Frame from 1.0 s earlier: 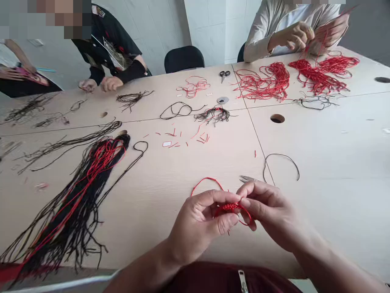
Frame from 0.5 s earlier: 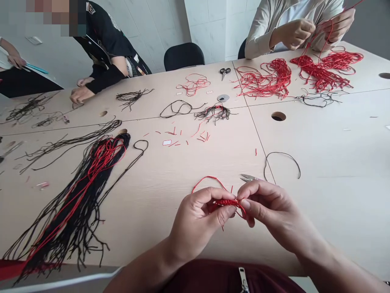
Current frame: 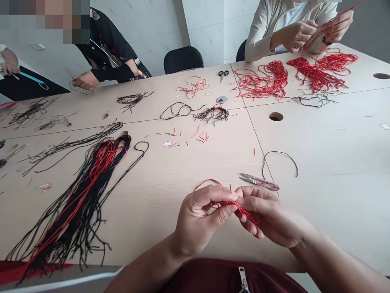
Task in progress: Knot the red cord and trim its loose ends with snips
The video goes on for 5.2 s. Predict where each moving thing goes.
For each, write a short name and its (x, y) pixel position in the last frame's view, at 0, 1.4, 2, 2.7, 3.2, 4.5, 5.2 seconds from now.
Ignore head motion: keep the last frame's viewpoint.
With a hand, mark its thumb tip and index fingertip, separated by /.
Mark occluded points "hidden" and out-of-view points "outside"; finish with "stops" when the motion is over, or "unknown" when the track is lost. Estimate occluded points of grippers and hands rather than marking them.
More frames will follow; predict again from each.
red knotted cord: (235, 206) (224, 199) (228, 197) (228, 202) (231, 202) (239, 209) (244, 211)
left hand: (238, 204)/(242, 204) (230, 185)/(220, 186) (221, 179)/(221, 174) (229, 185)/(226, 200) (227, 188)/(226, 202) (228, 198)/(233, 212) (242, 208)/(238, 225)
right hand: (234, 198)/(238, 208) (241, 197)/(236, 207) (246, 196)/(241, 204) (243, 200)/(239, 209) (238, 205)/(239, 208) (242, 201)/(242, 212) (251, 203)/(251, 213)

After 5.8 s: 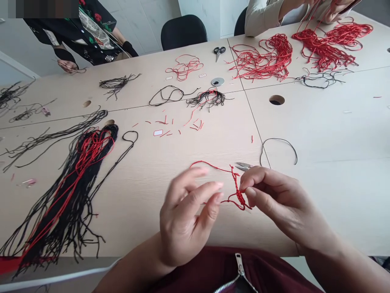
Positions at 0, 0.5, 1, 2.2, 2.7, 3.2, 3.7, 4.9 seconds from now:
red knotted cord: (239, 196) (235, 203) (233, 199) (234, 199) (236, 203) (231, 201) (237, 206) (231, 193)
left hand: (217, 193)/(226, 184) (241, 205)/(234, 212) (229, 195)/(226, 205) (234, 202)/(230, 211) (235, 201)/(230, 211) (244, 208)/(226, 220) (238, 205)/(235, 218) (233, 197)/(234, 203)
right hand: (241, 186)/(244, 197) (237, 195)/(240, 207) (236, 205)/(237, 211) (243, 200)/(237, 203) (236, 208)/(238, 204) (232, 201)/(240, 212) (235, 195)/(244, 210) (227, 201)/(235, 211)

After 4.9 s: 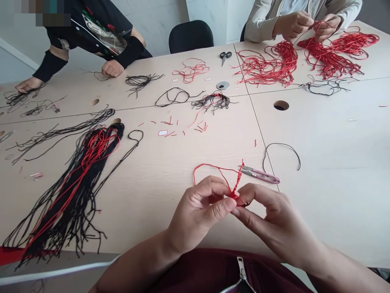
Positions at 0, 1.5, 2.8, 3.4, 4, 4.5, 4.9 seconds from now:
red knotted cord: (235, 195) (236, 200) (234, 187) (226, 188) (223, 196) (229, 200) (230, 201)
pink-handled thread snips: (260, 174) (260, 174) (260, 174) (265, 180) (253, 193) (239, 203) (240, 203)
left hand: (237, 199)/(237, 205) (233, 206)/(232, 211) (236, 192)/(231, 199) (230, 195)/(227, 188) (225, 191)/(221, 194) (233, 195)/(229, 203) (233, 196)/(228, 203)
right hand: (231, 203)/(238, 214) (234, 196)/(242, 214) (240, 194)/(241, 199) (273, 182)/(264, 183) (256, 196)/(239, 186) (241, 209)/(232, 207) (241, 207)/(233, 205)

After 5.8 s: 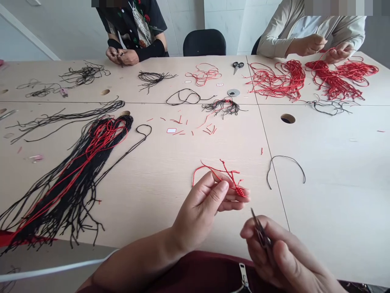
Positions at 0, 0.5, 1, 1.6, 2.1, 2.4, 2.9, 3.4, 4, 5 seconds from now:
red knotted cord: (239, 190) (243, 189) (245, 189) (241, 186) (246, 202) (254, 217) (279, 224) (282, 225) (261, 217) (242, 194)
pink-handled thread snips: (263, 236) (245, 215) (246, 211) (250, 210) (257, 177) (258, 180) stops
left hand: (229, 180)/(235, 189) (236, 184)/(232, 194) (238, 190)/(235, 200) (237, 181)/(232, 187) (246, 202)/(238, 185) (253, 215)/(246, 191) (281, 230)/(269, 234) (285, 231)/(280, 245) (269, 222)/(256, 234) (256, 192)/(247, 195)
right hand: (272, 233)/(240, 241) (249, 214)/(235, 228) (249, 211)/(237, 227) (256, 214)/(245, 229) (271, 205)/(260, 187) (262, 214)/(253, 222) (281, 219)/(287, 226) (301, 210)/(299, 223) (352, 165)/(350, 172) (255, 217)/(257, 236)

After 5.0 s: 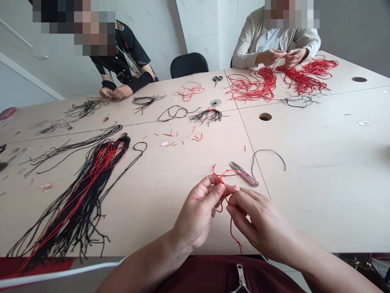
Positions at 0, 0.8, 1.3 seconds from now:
red knotted cord: (222, 186) (238, 205) (238, 220)
left hand: (230, 181)/(227, 186) (246, 217)/(230, 172) (192, 231)/(201, 224)
right hand: (233, 203)/(237, 218) (242, 201)/(235, 208) unknown

